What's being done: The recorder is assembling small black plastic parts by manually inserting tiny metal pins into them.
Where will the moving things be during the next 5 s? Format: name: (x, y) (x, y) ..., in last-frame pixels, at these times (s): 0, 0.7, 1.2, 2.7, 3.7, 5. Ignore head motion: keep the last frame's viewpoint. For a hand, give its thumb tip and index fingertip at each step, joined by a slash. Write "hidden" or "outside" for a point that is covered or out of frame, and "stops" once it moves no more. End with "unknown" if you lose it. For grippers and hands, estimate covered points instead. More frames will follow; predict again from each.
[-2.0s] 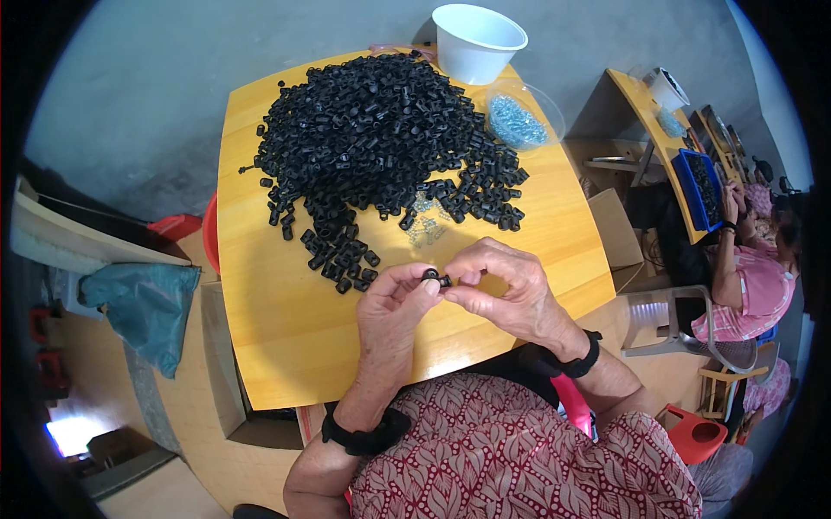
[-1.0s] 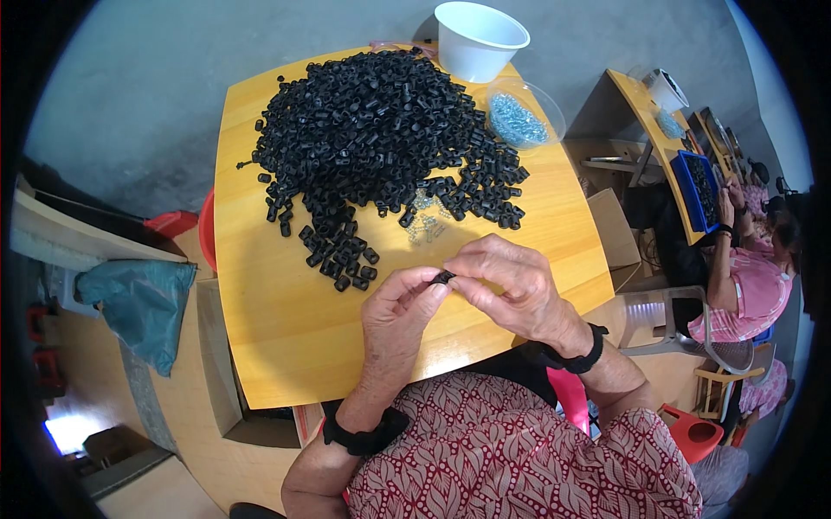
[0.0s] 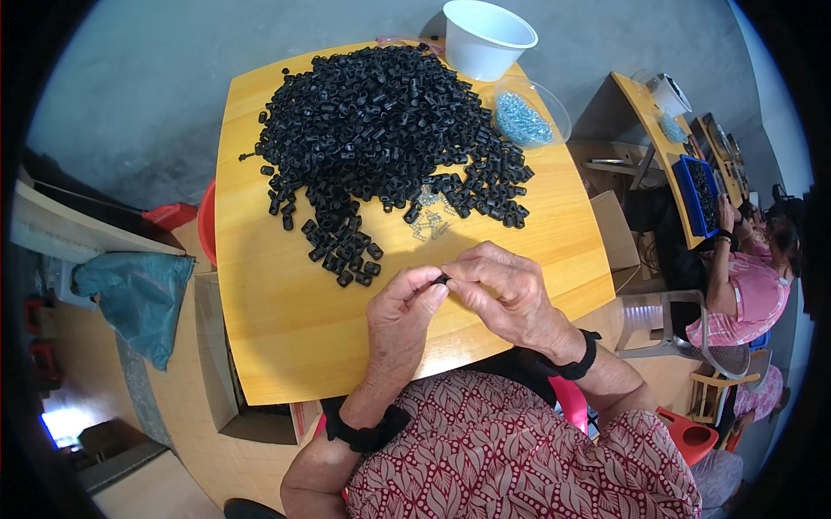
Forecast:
black plastic barrel housing: (439, 280) (438, 275) (439, 276) (195, 301) hidden hidden
black plastic plunger: (445, 276) (443, 274) (445, 275) (192, 294) hidden hidden
left hand: (440, 291)/(439, 273) (439, 285)/(438, 272) (438, 284)/(441, 271) (196, 309)/(190, 287) (186, 328)/(186, 315) (289, 290)/(277, 265)
right hand: (458, 287)/(449, 273) (445, 299)/(450, 270) (441, 294)/(449, 268) (464, 274)/(462, 255) (499, 268)/(495, 253) (491, 268)/(491, 259)

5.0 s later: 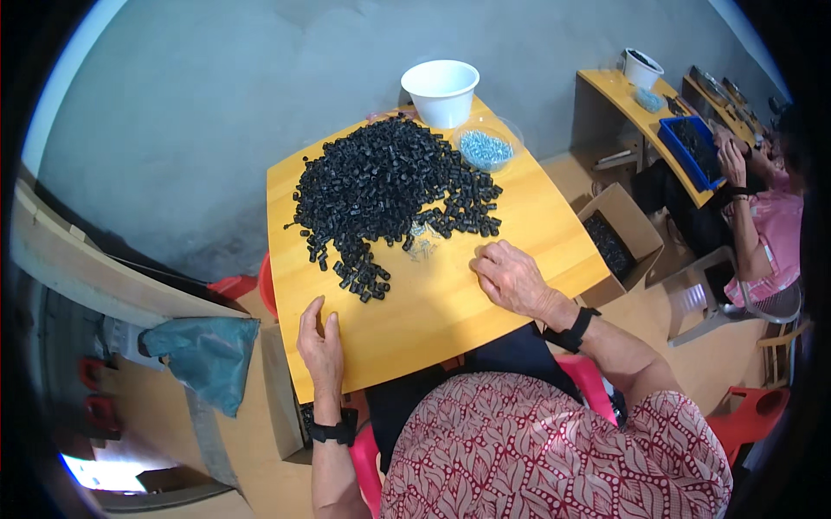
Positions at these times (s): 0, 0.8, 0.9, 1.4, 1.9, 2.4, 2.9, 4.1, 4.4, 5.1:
left hand: (331, 318)/(321, 301) (334, 321)/(323, 302) (334, 321)/(323, 302) (344, 315)/(335, 294) (431, 291)/(413, 247) (409, 267)/(396, 234) (348, 236)/(354, 219) (385, 250)/(387, 238) (371, 244)/(375, 233) (374, 243)/(380, 231)
right hand: (485, 276)/(481, 268) (486, 275)/(483, 268) (487, 274)/(483, 267) (461, 261)/(454, 252) (456, 260)/(450, 251) (447, 243)/(449, 238) (436, 251)/(431, 245) (431, 245)/(430, 239) (407, 256)/(416, 246) (402, 255)/(408, 251)

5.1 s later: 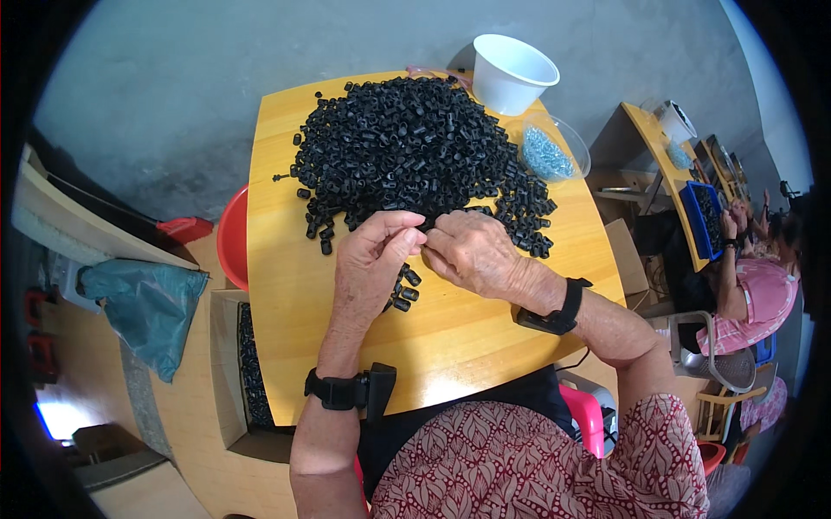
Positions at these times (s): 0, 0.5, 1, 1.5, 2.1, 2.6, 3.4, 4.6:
black plastic barrel housing: (434, 242) (433, 241) (435, 236) (435, 250) (427, 234) (450, 252) (456, 256) (459, 263)
left hand: (410, 232)/(419, 218) (423, 238)/(428, 221) (427, 239)/(428, 223) (428, 243)/(431, 225) (424, 237)/(429, 232) (445, 259)/(449, 246) (451, 267)/(454, 251) (454, 272)/(456, 259)
right hand: (433, 252)/(441, 249) (440, 248)/(441, 238) (444, 247)/(446, 228) (441, 261)/(443, 242) (496, 234)/(495, 219) (485, 269)/(484, 262) (474, 263)/(471, 253) (473, 272)/(481, 266)

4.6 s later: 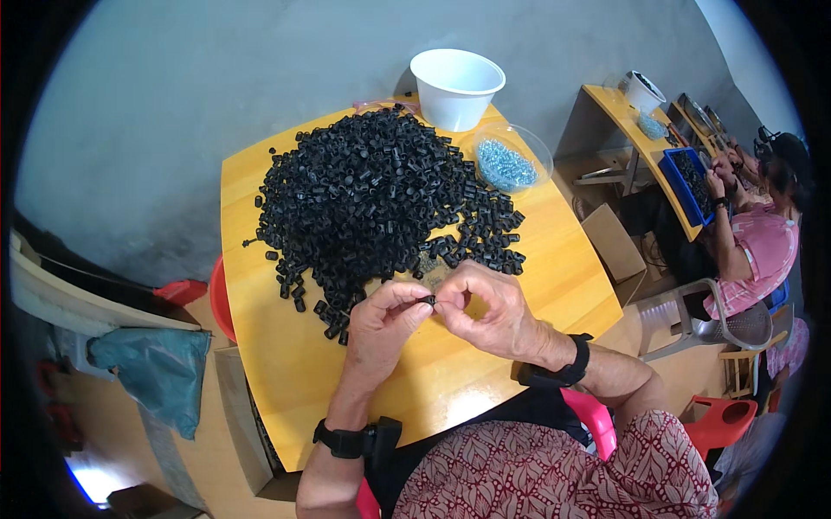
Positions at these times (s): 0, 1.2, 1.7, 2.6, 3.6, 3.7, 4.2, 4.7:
black plastic barrel housing: (427, 300) (373, 290) (286, 269) (301, 270) (396, 288) (409, 293) (477, 331) (479, 344)
black plastic plunger: hidden hidden hidden hidden (430, 274) (437, 279) (490, 328) (491, 342)
left hand: (424, 309)/(424, 295) (374, 293)/(377, 284) (283, 276)/(282, 265) (304, 276)/(302, 264) (399, 297)/(398, 284) (409, 302)/(407, 289) (474, 346)/(476, 323) (482, 355)/(481, 337)
right hand: (441, 307)/(446, 302) (546, 256)/(542, 249) (470, 256)/(466, 246) (392, 297)/(388, 291) (439, 286)/(435, 270) (444, 290)/(440, 274) (495, 334)/(497, 321) (495, 350)/(495, 335)

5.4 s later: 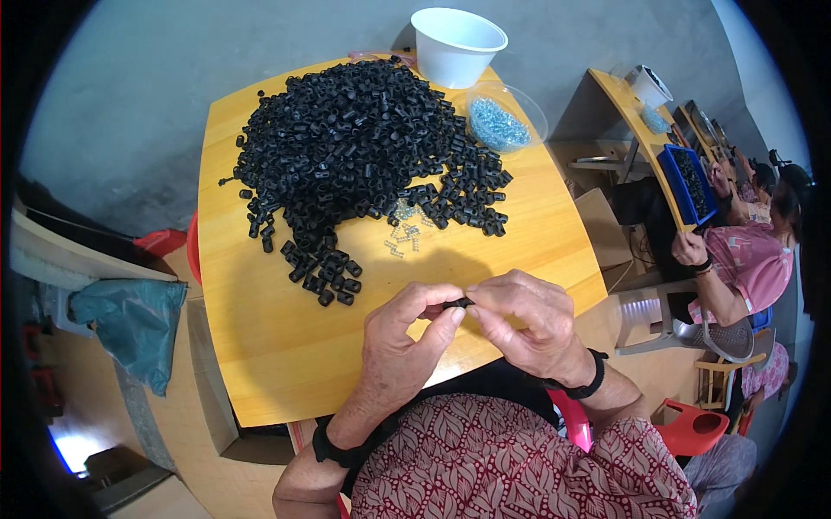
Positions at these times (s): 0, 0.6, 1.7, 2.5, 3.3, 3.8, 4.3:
black plastic barrel housing: (453, 304) (455, 305) (455, 302) (454, 300) (456, 304) (433, 299) (186, 346)
black plastic plunger: (466, 302) (465, 302) (462, 300) (459, 297) (463, 301) (439, 294) (181, 340)
left hand: (456, 315)/(456, 295) (455, 316)/(455, 296) (456, 312)/(455, 296) (455, 311)/(454, 292) (453, 315)/(457, 304) (427, 308)/(430, 280) (175, 346)/(172, 338)
right hand: (478, 309)/(474, 297) (472, 309)/(472, 297) (474, 308)/(469, 288) (458, 312)/(468, 282) (460, 309)/(469, 295) (445, 315)/(455, 288) (460, 283)/(456, 267)

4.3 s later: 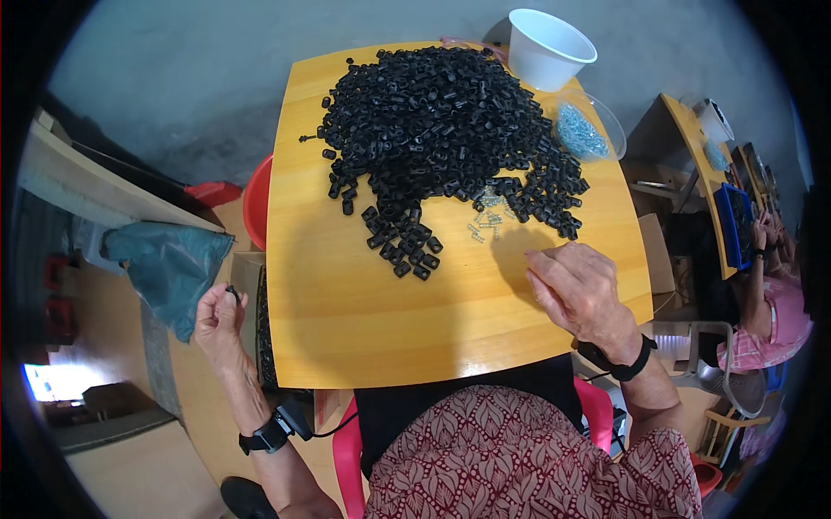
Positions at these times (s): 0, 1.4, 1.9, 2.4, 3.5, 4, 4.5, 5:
black plastic barrel housing: hidden (441, 286) (459, 295) hidden (468, 298) (474, 300) (472, 301) (464, 299)
left hand: (222, 293)/(220, 285) (413, 286)/(415, 268) (454, 299)/(452, 275) (473, 313)/(474, 302) (468, 308)/(470, 292) (472, 312)/(472, 290) (473, 312)/(471, 293) (468, 311)/(466, 294)
right hand: (534, 277)/(535, 260) (457, 291)/(452, 279) (471, 307)/(469, 286) (488, 317)/(488, 299) (503, 241)/(504, 235) (488, 293)/(482, 290) (489, 306)/(487, 299) (485, 312)/(483, 304)

